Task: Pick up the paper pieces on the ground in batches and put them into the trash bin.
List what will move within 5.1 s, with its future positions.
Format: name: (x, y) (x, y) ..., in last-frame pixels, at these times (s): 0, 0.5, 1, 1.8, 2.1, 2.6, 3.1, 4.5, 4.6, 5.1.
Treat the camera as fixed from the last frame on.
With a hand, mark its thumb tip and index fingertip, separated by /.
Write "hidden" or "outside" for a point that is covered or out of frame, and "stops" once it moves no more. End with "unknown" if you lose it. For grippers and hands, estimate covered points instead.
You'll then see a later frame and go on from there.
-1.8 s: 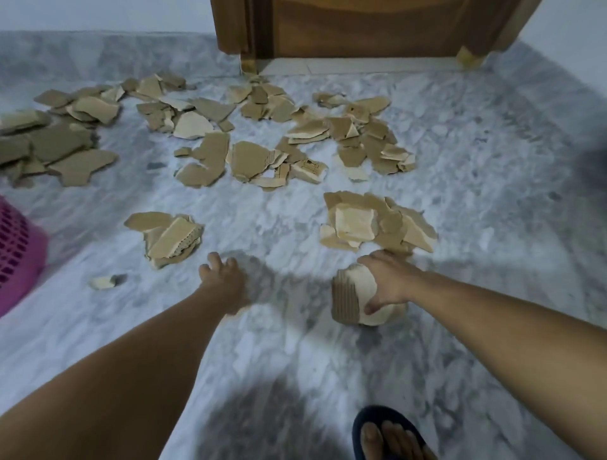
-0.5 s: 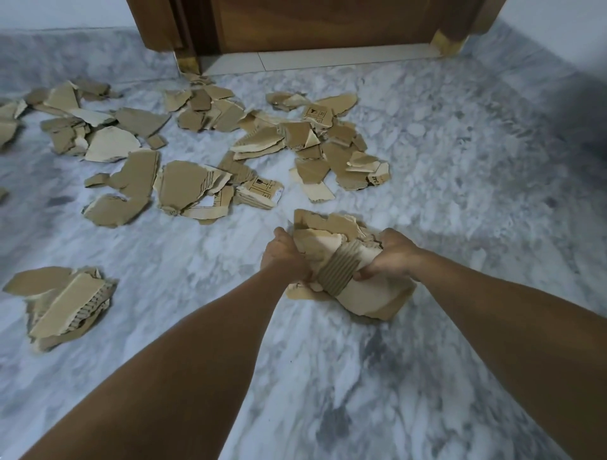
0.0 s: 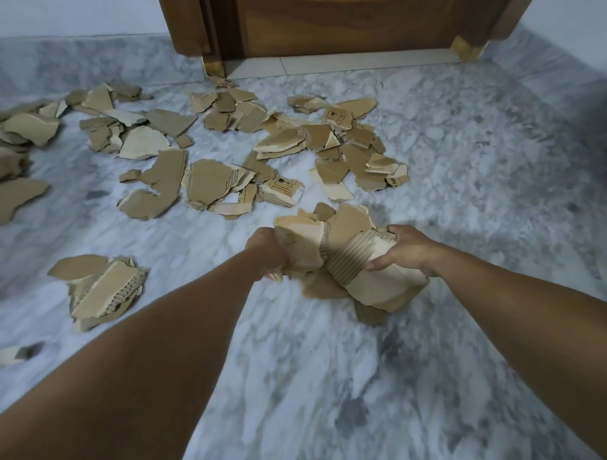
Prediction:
cardboard scraps with large white ribbed piece: (372, 264) (334, 262) (317, 270) (304, 280) (301, 286) (285, 304) (235, 288) outside stops
bunch of torn cardboard scraps: (299, 245) (181, 261) (143, 276) (165, 294) (166, 297) (181, 301) (134, 292) outside stops
left hand: (288, 261)/(284, 251) (166, 272)/(164, 268) (150, 279)/(92, 262) (177, 293)/(113, 280) (170, 290)/(118, 277) (171, 321)/(136, 304) (116, 308)/(103, 301) unknown
right hand: (364, 267)/(385, 228) (329, 275)/(336, 249) (304, 279)/(330, 217) (283, 282)/(314, 226) (281, 259)/(310, 246) (266, 310)/(293, 276) (213, 295)/(229, 276) unknown

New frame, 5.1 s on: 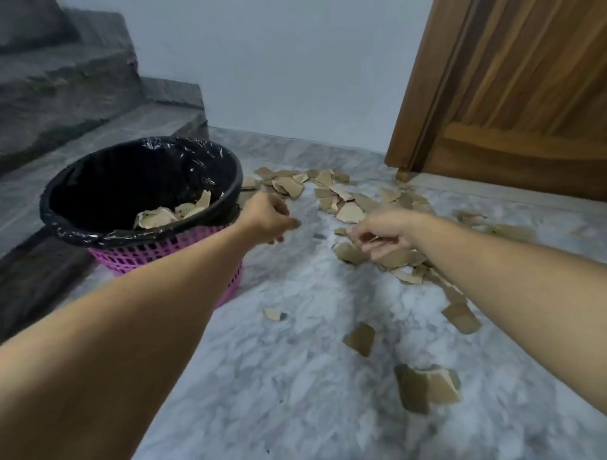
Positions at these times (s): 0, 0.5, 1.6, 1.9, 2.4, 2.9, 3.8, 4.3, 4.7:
bunch of brown cardboard scraps: (351, 249) (351, 249) (351, 249) (351, 249) (351, 249) (357, 247) (362, 254) (367, 246) (377, 251)
cardboard scraps with rounded brown piece: (397, 256) (397, 256) (397, 256) (397, 256) (397, 256) (401, 256) (401, 265) (421, 268) (419, 269)
left hand: (298, 222)/(288, 220) (291, 325)/(289, 312) (381, 333)/(378, 329) (393, 286)/(402, 286) (382, 248)/(373, 259) (370, 249)/(347, 232) (364, 247)/(354, 245) (367, 244)/(367, 236) (382, 247)/(375, 242)
right hand: (347, 233)/(355, 236) (406, 399)/(414, 358) (454, 336)/(468, 318) (501, 294)/(516, 282) (445, 253)/(451, 258) (403, 248)/(432, 243) (406, 258)/(421, 252) (423, 259)/(434, 247) (420, 261)/(433, 245)

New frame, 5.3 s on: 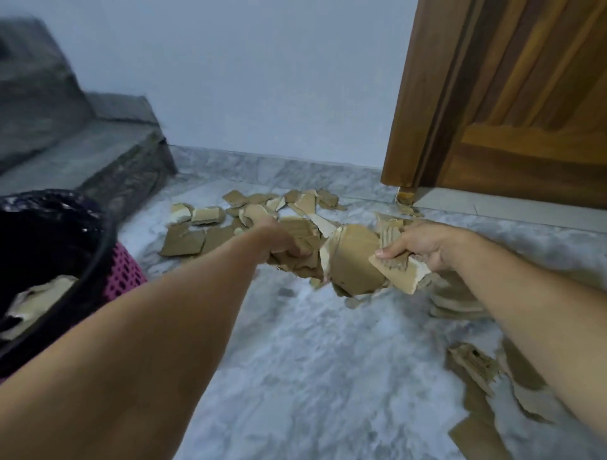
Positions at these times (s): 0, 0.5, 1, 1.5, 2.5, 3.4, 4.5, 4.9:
pink trash bin with black liner: (62, 275) (62, 275) (62, 275) (97, 315) (206, 304) stops
bunch of brown cardboard scraps: (296, 247) (17, 180) outside outside hidden hidden hidden hidden
cardboard scraps with rounded brown piece: (370, 258) (151, 142) outside (48, 318) hidden hidden hidden hidden
bunch of printed cardboard scraps: (584, 365) (584, 365) (584, 365) (584, 365) (584, 365) (584, 365) outside (586, 328)
bunch of tan cardboard scraps: hidden hidden hidden hidden (478, 417) (478, 417) (486, 344) (492, 345)
left hand: (307, 256)/(289, 240) (10, 191)/outside outside outside (191, 265)/(155, 235) outside/(509, 363) (496, 348)/(458, 287) (512, 371)/(460, 294)
right hand: (371, 263)/(388, 244) (137, 129)/(188, 138) outside/(26, 222) (111, 235)/(113, 217) (409, 356)/(453, 390) outside outside (587, 327)/(594, 324)

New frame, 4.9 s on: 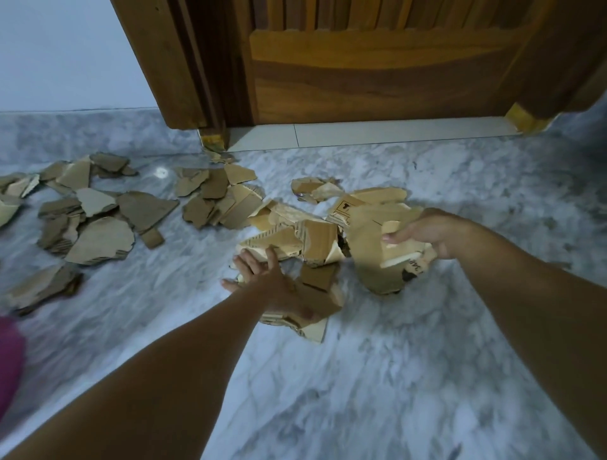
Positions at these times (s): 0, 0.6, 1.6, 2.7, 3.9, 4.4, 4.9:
bunch of printed cardboard scraps: (384, 245) (367, 253) (352, 265) (54, 43) outside hidden hidden
bunch of tan cardboard scraps: (302, 294) (302, 276) (301, 297) outside hidden hidden hidden
left hand: (318, 319)/(268, 245) (314, 308)/(284, 253) (310, 303)/(295, 295) outside unknown
right hand: (377, 244)/(391, 238) (362, 249)/(378, 241) (348, 276)/(350, 260) (73, 59)/(108, 19) outside (116, 95)/(138, 99) (314, 206)/(327, 197)

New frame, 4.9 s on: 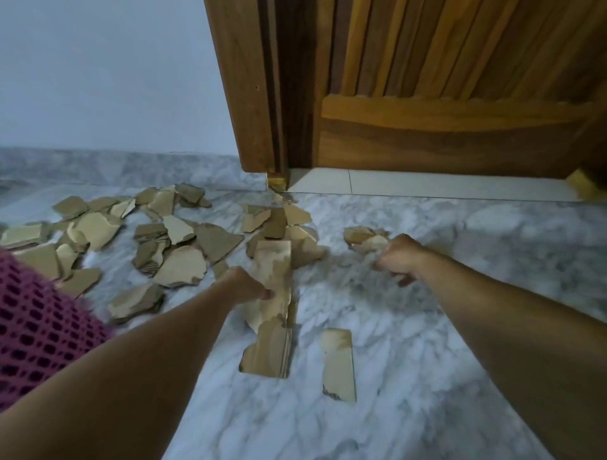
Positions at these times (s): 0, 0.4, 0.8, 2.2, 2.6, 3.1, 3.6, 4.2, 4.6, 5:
long stained cardboard scraps: (270, 294) (282, 280) (289, 271) (287, 293) (285, 318) (289, 337) (260, 311) outside outside outside
small bunch of cardboard scraps: hidden (413, 259) (403, 265) (422, 286) (409, 301) (363, 339) (339, 329) (94, 157) outside outside
left hand: (277, 297)/(239, 280) (301, 307)/(256, 283) (288, 298)/(263, 273) (277, 305)/(273, 300) (280, 336)/(268, 318) (287, 345)/(259, 323) (255, 322)/(242, 308) outside outside outside
right hand: (370, 266)/(381, 256) (398, 252)/(418, 243) (394, 267)/(400, 247) (404, 279)/(427, 271) (394, 299)/(411, 291) (354, 339)/(347, 323) (333, 325)/(332, 310) (6, 142)/(34, 135) outside (35, 136)/(50, 136)

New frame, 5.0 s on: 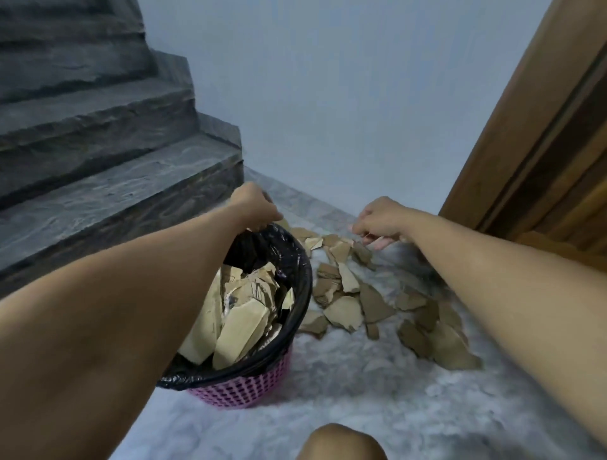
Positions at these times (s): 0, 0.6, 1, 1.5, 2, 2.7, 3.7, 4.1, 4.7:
bunch of small brown cardboard scraps: (434, 330) (434, 330) (428, 324) (427, 323) (428, 308) (423, 308) (409, 320) (422, 266) (335, 199)
cardboard scraps with triangular piece: (349, 299) (349, 299) (349, 299) (355, 299) (355, 300) (359, 304) (359, 316) (358, 267) (252, 220)
left hand: (281, 216)/(273, 215) (377, 299)/(355, 292) (352, 303)/(302, 306) (353, 315)/(321, 304) (343, 289)/(313, 286) (362, 292)/(342, 278) (365, 300)/(344, 289) (370, 245)/(348, 230) (253, 196)/(247, 190)
right hand: (356, 232)/(356, 230) (439, 313)/(449, 316) (408, 333)/(455, 324) (415, 330)/(428, 327) (427, 301)/(429, 296) (415, 315)/(435, 284) (398, 315)/(403, 308) (416, 268)/(414, 256) (328, 197)/(330, 192)

